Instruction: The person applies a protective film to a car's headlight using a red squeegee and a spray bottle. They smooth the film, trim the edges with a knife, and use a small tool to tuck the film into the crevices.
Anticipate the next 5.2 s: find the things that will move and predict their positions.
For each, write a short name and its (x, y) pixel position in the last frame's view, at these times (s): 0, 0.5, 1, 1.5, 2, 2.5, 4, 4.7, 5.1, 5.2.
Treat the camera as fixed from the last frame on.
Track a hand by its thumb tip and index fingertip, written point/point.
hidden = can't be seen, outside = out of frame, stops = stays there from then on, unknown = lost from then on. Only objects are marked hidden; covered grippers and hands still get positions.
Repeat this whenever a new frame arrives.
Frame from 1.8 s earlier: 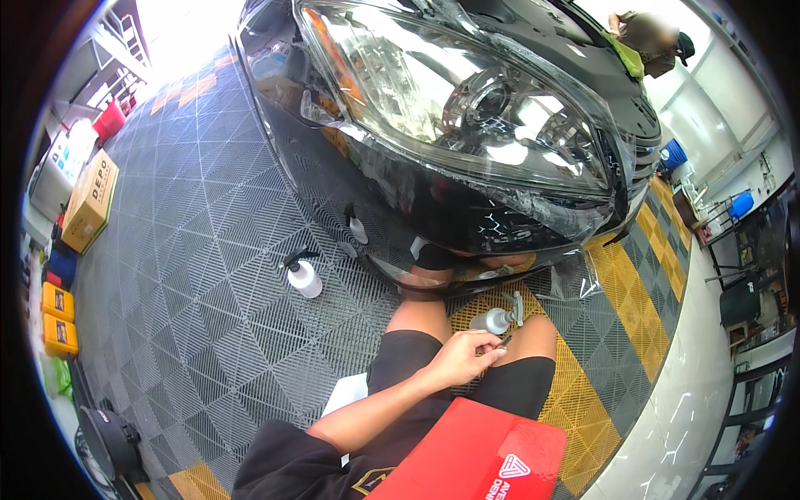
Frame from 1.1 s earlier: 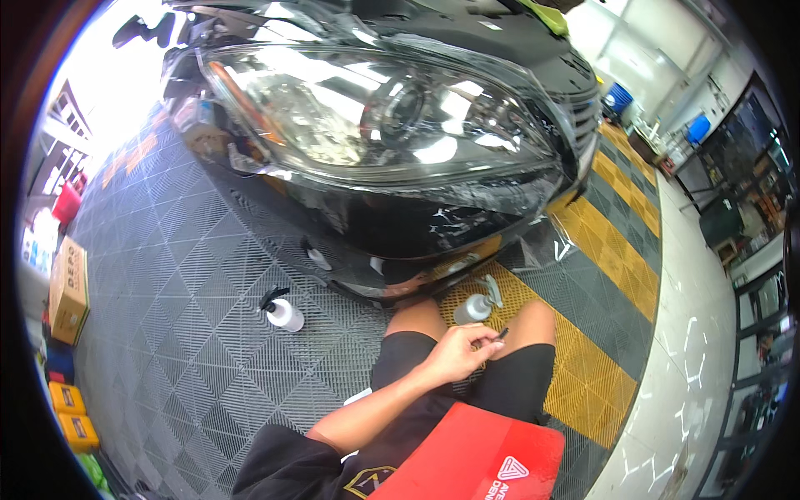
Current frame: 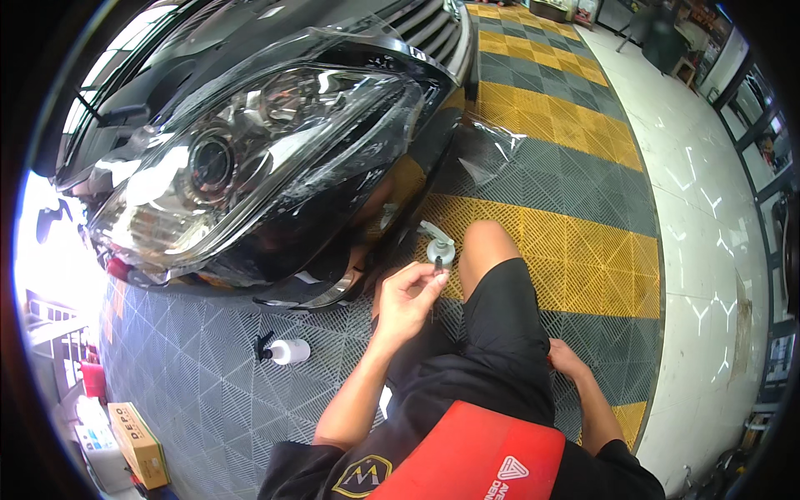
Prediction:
white spray bottle with black trigger: (286, 351) (286, 351) (286, 351) (286, 351) (286, 351) (286, 351) (286, 351) (286, 351) (300, 345) (322, 346)
black utility knife with blue tip: (438, 265) (438, 289) (466, 284) (458, 296) (461, 292) (459, 287) (510, 227) (507, 249) (504, 266) (503, 271)
left hand: (444, 279)/(444, 275) (437, 305)/(435, 296) (462, 302)/(460, 295) (451, 311)/(450, 303) (451, 315)/(451, 307) (453, 312)/(451, 300) (461, 283)/(461, 280) (270, 357)/(244, 350) (266, 344)/(267, 355) (260, 359)/(267, 365)
right hand: (540, 345)/(532, 348) (552, 356)/(537, 335) (542, 353)/(538, 343) (544, 346)/(544, 340) (549, 339)/(541, 337) (546, 324)/(550, 324) (508, 227)/(508, 229) (446, 254)/(439, 253) (292, 370)/(270, 325) (274, 368)/(262, 320)

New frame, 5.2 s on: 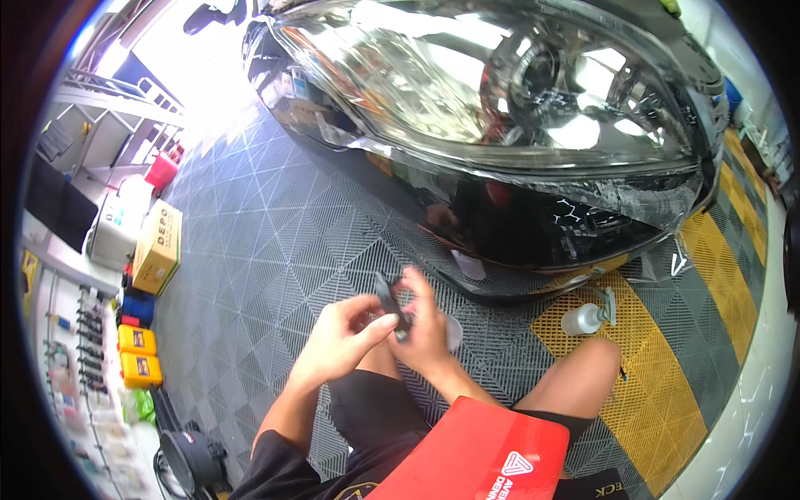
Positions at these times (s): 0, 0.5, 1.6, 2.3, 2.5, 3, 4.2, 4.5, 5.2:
red squeegee: (484, 454) (484, 454) (484, 454) (484, 454) (484, 454) (387, 452) (493, 107) (482, 139) (460, 129)
white spray bottle with black trigger: (431, 325) (435, 365) (410, 324) (430, 329) (451, 340) (461, 344) stops
left hand: (385, 314)/(381, 320) (318, 207)/(312, 196) (432, 170)/(440, 164) (375, 171)/(390, 182) (395, 147)/(406, 161) (397, 146)/(406, 157) (441, 156)/(455, 170) (448, 158)/(459, 169) (429, 148)/(448, 163)
right hand: (384, 326)/(414, 271) (417, 294)/(421, 285) (464, 262)/(454, 248) (415, 329)/(427, 312) (440, 349)/(456, 326) (321, 395)/(297, 368) (484, 129)/(486, 107) (485, 157)/(483, 142) (462, 151)/(470, 141)

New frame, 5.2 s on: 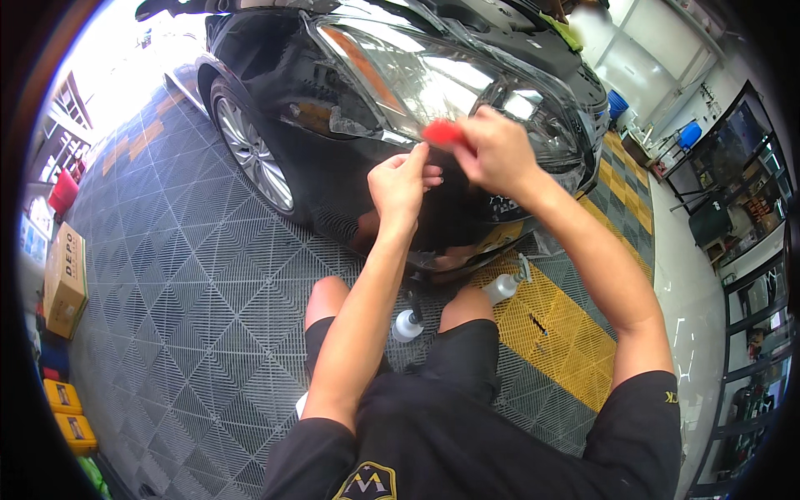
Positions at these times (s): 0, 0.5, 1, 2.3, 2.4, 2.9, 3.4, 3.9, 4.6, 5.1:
red squeegee: (444, 134) (434, 132) (429, 112) (448, 442) (420, 348) stops
black utility knife with blue tip: (539, 324) (539, 324) (539, 324) (539, 324) (539, 324) (539, 324) (539, 324) (542, 328) (567, 291) (477, 180)
left hand: (422, 145)/(428, 157) (405, 143)/(411, 154) (385, 152)/(398, 164) (405, 174)/(388, 176) (409, 175)/(389, 175) (397, 177)/(378, 170) (385, 173)/(369, 167) (366, 180)/(352, 174) (407, 200)/(378, 185) (384, 151)/(385, 133)
right hand: (456, 146)/(461, 140) (446, 145)/(452, 140) (435, 124)/(446, 121) (490, 419)/(493, 409) (487, 367)/(496, 327) (491, 345)/(492, 337) (497, 355)/(491, 356) (524, 323)/(531, 320) (560, 299)/(559, 295) (489, 197)/(483, 179)

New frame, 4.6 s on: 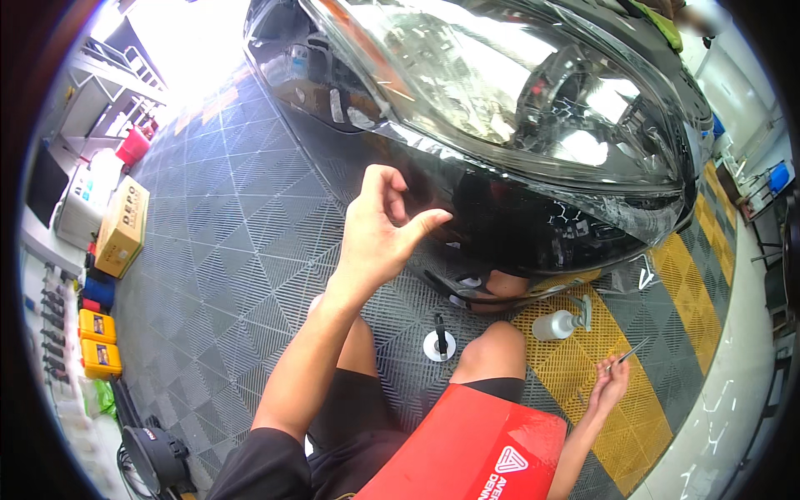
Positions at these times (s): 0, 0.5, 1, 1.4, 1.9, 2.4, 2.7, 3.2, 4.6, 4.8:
black utility knife with blue tip: (629, 354) (516, 208) (499, 178) (495, 171) (489, 162) (481, 164) (488, 167) (491, 172) (525, 181) (532, 185)
left hand: (439, 215)/(401, 190) (407, 145)/(400, 121) (415, 138)/(409, 120) (416, 136)/(410, 121) (412, 136)/(410, 122) (410, 134)/(409, 122) (412, 136)/(410, 124) (412, 137)/(410, 124) (409, 131)/(406, 123) (408, 128)/(405, 121)
right hand: (618, 360)/(618, 354) (543, 240)/(537, 212) (516, 202)/(497, 176) (513, 195)/(494, 170) (513, 194)/(488, 166) (510, 200)/(482, 170) (516, 203)/(489, 173) (520, 208)/(494, 178) (554, 224)/(532, 188) (560, 226)/(536, 192)

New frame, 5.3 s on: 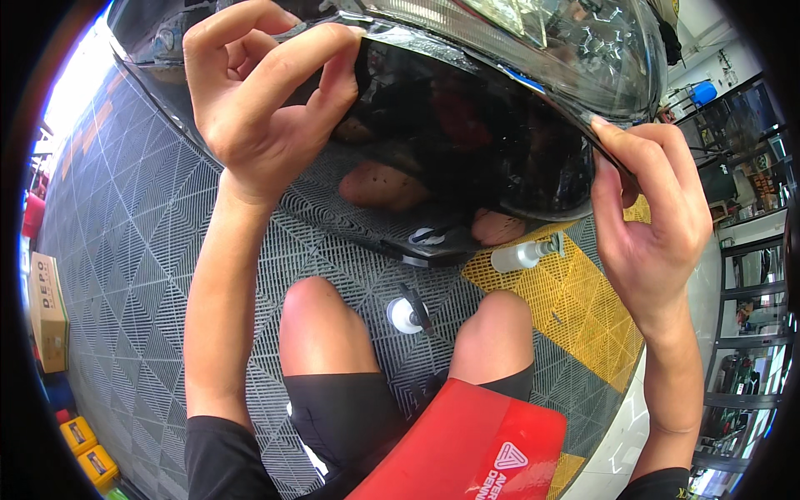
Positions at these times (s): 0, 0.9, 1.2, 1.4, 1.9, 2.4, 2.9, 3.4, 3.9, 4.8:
black utility knife with blue tip: (575, 120) (574, 121) (571, 121) (577, 124) (584, 125) (592, 130) stops
left hand: (334, 47)/(342, 28) (360, 56)/(386, 19) (377, 64)/(419, 46) (369, 70)/(418, 48) (362, 69)/(404, 51) (357, 65)/(393, 52) (350, 69)/(388, 54) (341, 69)/(375, 54) (331, 75)/(366, 58) (327, 89)/(366, 64)
right hand: (614, 156)/(601, 122) (621, 170)/(613, 136) (621, 172)/(613, 137) (623, 173)/(616, 140) (630, 168)/(623, 139) (639, 172)/(630, 140) (639, 160)/(628, 132) (637, 159)/(629, 132) (631, 156)/(629, 131) (628, 152)/(622, 126)

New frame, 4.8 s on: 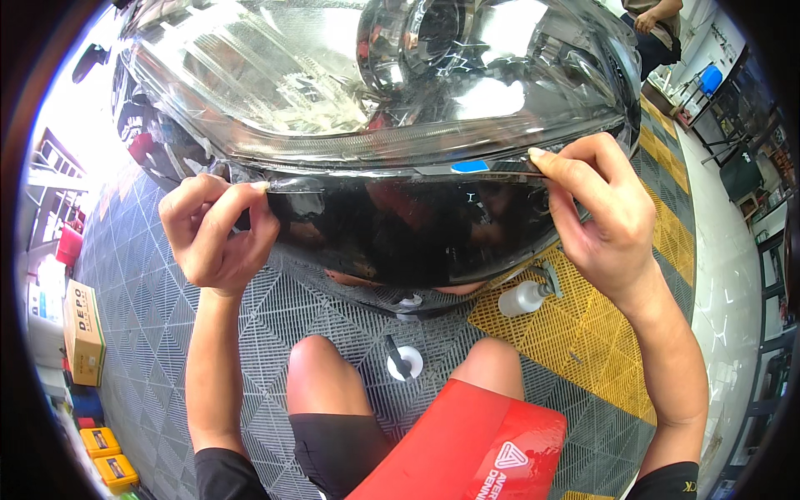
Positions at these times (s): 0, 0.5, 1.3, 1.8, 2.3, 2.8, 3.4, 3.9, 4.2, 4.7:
black utility knife with blue tip: (510, 165) (520, 159) (527, 166) (535, 180) (552, 177) (522, 174) (511, 164) (522, 160) (530, 158) (548, 155)
left hand: (248, 196)/(251, 183) (246, 200)/(241, 181) (244, 204)/(242, 188) (257, 206)/(253, 189) (281, 200)/(276, 188) (389, 225)/(373, 198) (376, 218)/(369, 184) (367, 220)/(360, 188) (364, 223)/(350, 190) (354, 225)/(340, 193)
right hand: (569, 179)/(541, 152) (574, 170)/(550, 144) (577, 182)/(558, 156) (579, 202)/(568, 172) (598, 210)/(587, 178) (584, 186)/(565, 157) (565, 169)/(550, 147) (572, 165)/(559, 143) (576, 161)/(566, 140) (589, 160)/(580, 139)

